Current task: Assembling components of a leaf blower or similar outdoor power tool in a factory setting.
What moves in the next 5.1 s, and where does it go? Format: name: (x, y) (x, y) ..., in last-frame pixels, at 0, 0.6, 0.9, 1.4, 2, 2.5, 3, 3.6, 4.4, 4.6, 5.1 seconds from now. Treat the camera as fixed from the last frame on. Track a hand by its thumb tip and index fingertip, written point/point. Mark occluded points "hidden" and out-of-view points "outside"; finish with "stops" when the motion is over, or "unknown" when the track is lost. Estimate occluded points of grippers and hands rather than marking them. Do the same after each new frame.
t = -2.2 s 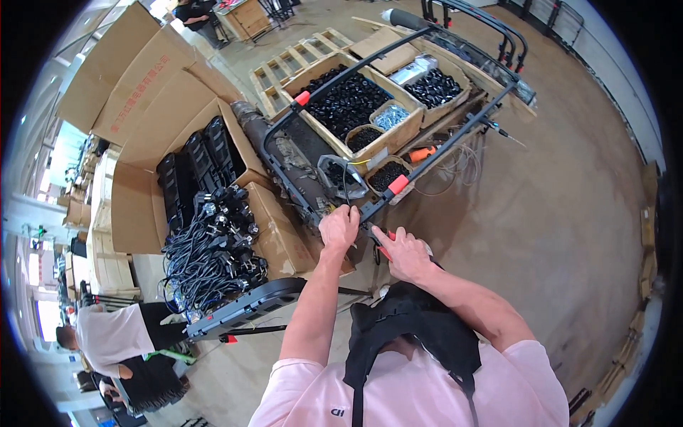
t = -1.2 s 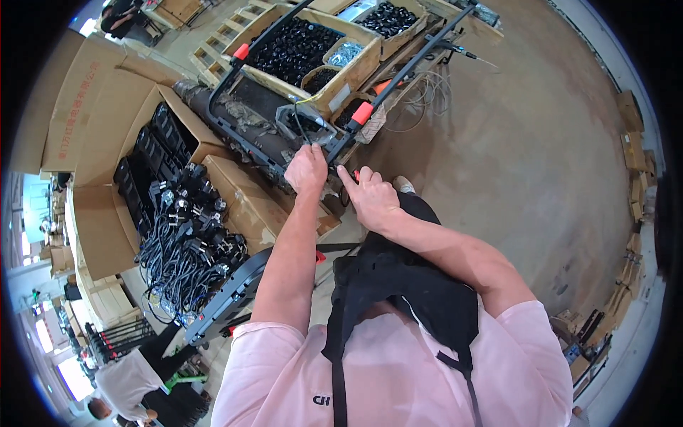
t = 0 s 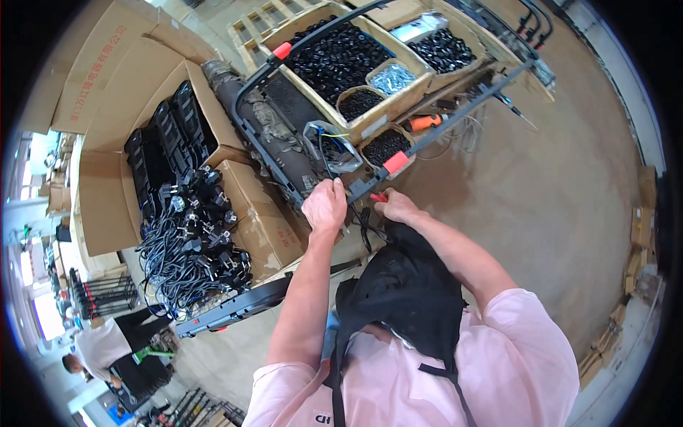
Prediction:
red-handled pliers: (378, 197) (365, 186) stops
black vented plastic cover: hidden hidden hidden hidden (151, 181) (151, 181) (151, 181) (153, 179) (180, 151) (177, 146) (160, 137)
left hand: (335, 182)/(330, 196) (338, 186)/(333, 202) (337, 185)/(333, 198) (352, 181)/(350, 183) (348, 177)/(345, 189) (222, 129)/(222, 136) (143, 186)/(135, 200) (150, 188)/(154, 196) (178, 155)/(172, 170) (176, 146)/(181, 158) (152, 136)/(160, 138)
right hand: (375, 208)/(382, 199) (354, 225)/(358, 227) (352, 214)/(355, 223) (360, 189)/(360, 200) (373, 205)/(375, 209) (400, 167)/(396, 171) (390, 156)/(388, 160) (370, 164)/(375, 167) (362, 169)/(365, 168) (365, 179)/(366, 176) (372, 179)/(374, 175)

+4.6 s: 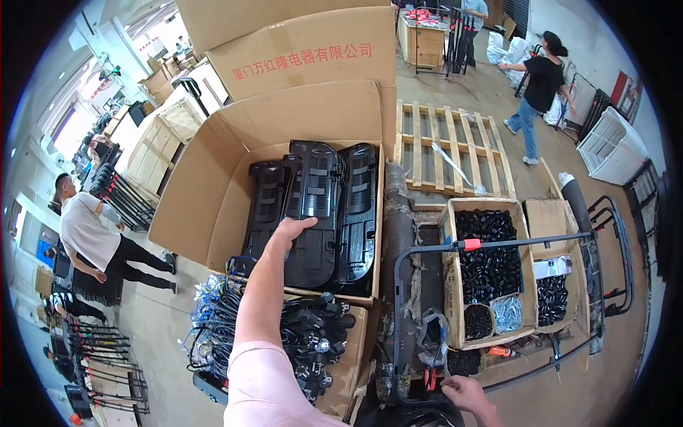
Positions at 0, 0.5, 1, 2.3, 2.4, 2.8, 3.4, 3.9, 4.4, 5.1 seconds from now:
black vented plastic cover: (313, 211) (308, 192) (338, 210) (438, 238) (455, 262) (480, 311) (410, 321) (411, 322) (408, 328) (411, 321)
left hand: (317, 221)/(307, 226) (306, 192)/(309, 197) (333, 210)/(330, 212) (471, 255)/(483, 256) (477, 288)/(487, 286) (360, 366)/(371, 350) (390, 382)/(379, 368) (399, 388)/(382, 375) (401, 383)/(390, 373) (442, 366)/(457, 359)
right hand: (444, 390)/(444, 385) (448, 393)/(449, 386) (445, 393)/(446, 386) (473, 326)/(458, 311) (469, 343)/(454, 331) (485, 346)/(480, 347) (421, 348)/(424, 348) (423, 356)/(425, 353) (446, 348)/(446, 341) (495, 411)/(490, 412)

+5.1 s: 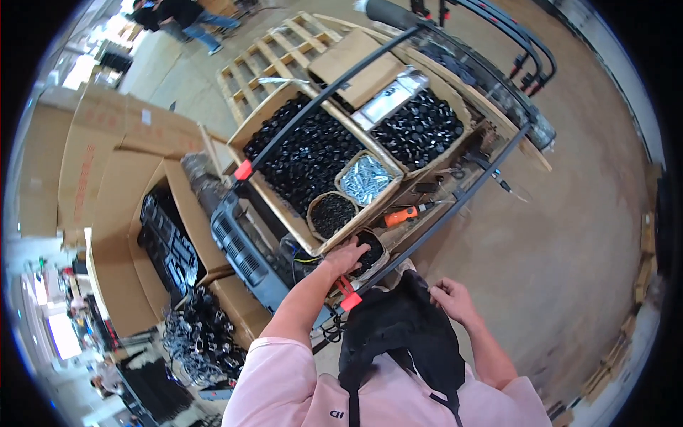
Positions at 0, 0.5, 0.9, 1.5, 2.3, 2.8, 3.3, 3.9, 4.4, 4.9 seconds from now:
orange pneumatic screwdriver: (401, 217) (401, 217) (408, 213) (447, 243) (434, 267) (382, 284) (351, 318) (285, 333) (218, 301) (219, 298)
left hand: (356, 266)/(367, 250) (357, 260)/(359, 254) (366, 244)/(367, 248) (359, 238)/(353, 251) (349, 245)/(363, 236) (341, 265)/(346, 264) (315, 293)/(326, 291) (293, 295)/(300, 289) (289, 295)/(297, 289) (298, 293)/(306, 291)
right hand: (431, 289)/(429, 291) (393, 225)/(390, 227) (397, 213)/(399, 217) (440, 236)/(437, 233) (412, 255)/(416, 220) (370, 274)/(364, 240) (351, 305)/(339, 275) (308, 316)/(290, 292) (238, 293)/(225, 271) (240, 291)/(226, 272)

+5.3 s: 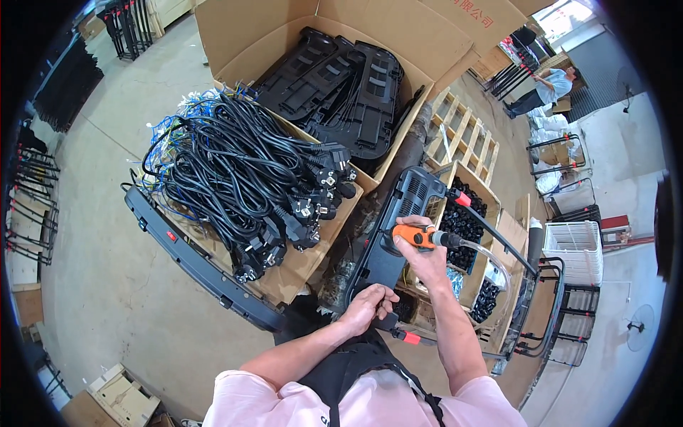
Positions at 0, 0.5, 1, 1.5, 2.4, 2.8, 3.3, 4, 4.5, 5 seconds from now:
orange pneumatic screwdriver: (415, 236) (419, 238) (448, 332) (453, 359) (431, 342) (420, 348) (418, 346) (427, 353) (418, 345) (399, 343)
left hand: (382, 289)/(393, 294) (384, 288)/(395, 292) (384, 298)/(391, 305) (393, 332)/(399, 335) (385, 315)/(385, 307) (388, 309)/(385, 300) (368, 325)/(370, 335) (362, 319)/(371, 326) (365, 326)/(375, 330) (347, 321)/(356, 319)
right hand: (398, 240)/(406, 222) (401, 244)/(413, 220) (432, 337)/(445, 314) (439, 365)/(451, 344) (415, 346)/(425, 326) (407, 351)/(413, 332) (406, 351)/(410, 333) (408, 359)/(417, 336) (400, 350)/(407, 330) (383, 346)/(387, 331)

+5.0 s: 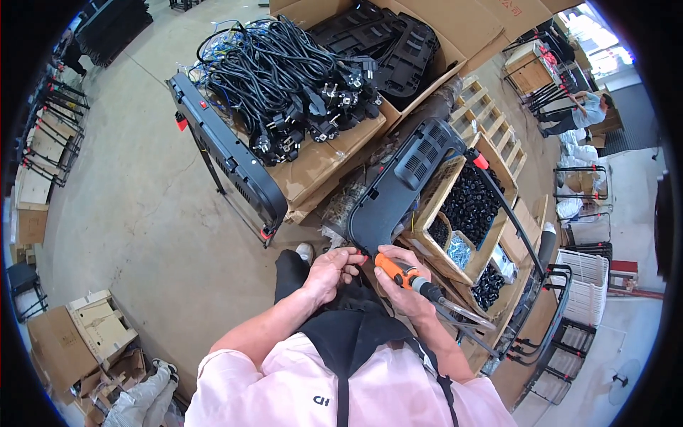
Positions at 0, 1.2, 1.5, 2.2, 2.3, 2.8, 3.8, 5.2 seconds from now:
orange pneumatic screwdriver: (397, 271) (423, 255) (419, 248) (398, 219) (396, 218) (405, 216) (395, 212) (525, 177)
left hand: (346, 249)/(356, 251) (362, 225)/(370, 231) (363, 222)/(375, 228) (366, 237)/(376, 245) (367, 238)/(377, 246) (362, 235)/(369, 242) (365, 232)/(372, 237) (431, 230)/(438, 238)
right hand: (379, 272)/(387, 254) (399, 257)/(416, 231) (394, 248)/(411, 223) (376, 220)/(385, 202) (375, 219)/(383, 201) (384, 219)/(400, 196) (378, 221)/(377, 198) (512, 175)/(520, 163)

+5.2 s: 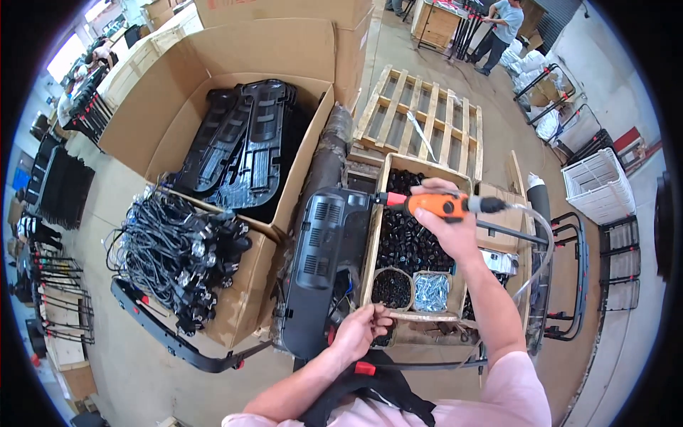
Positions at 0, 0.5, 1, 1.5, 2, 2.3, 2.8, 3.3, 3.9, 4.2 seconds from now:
orange pneumatic screwdriver: (439, 205) (398, 172) (387, 170) (396, 175) (392, 175) (379, 162) (365, 162) (359, 162) (361, 196) (359, 199)
left hand: (370, 305)/(381, 308) (372, 292)/(384, 293) (364, 268)/(374, 268) (351, 211)/(362, 212) (346, 198)/(356, 197) (357, 208)/(368, 207) (364, 234)/(375, 232) (360, 240)/(372, 239) (318, 218)/(328, 219) (320, 219)/(328, 219)
right hand: (417, 217)/(425, 189) (382, 184)/(382, 165) (375, 187)/(375, 174) (377, 188)/(378, 165) (375, 189)/(376, 164) (361, 175)/(364, 151) (349, 176)/(349, 158) (346, 177)/(346, 164) (344, 213)/(343, 182) (342, 217)/(340, 187)

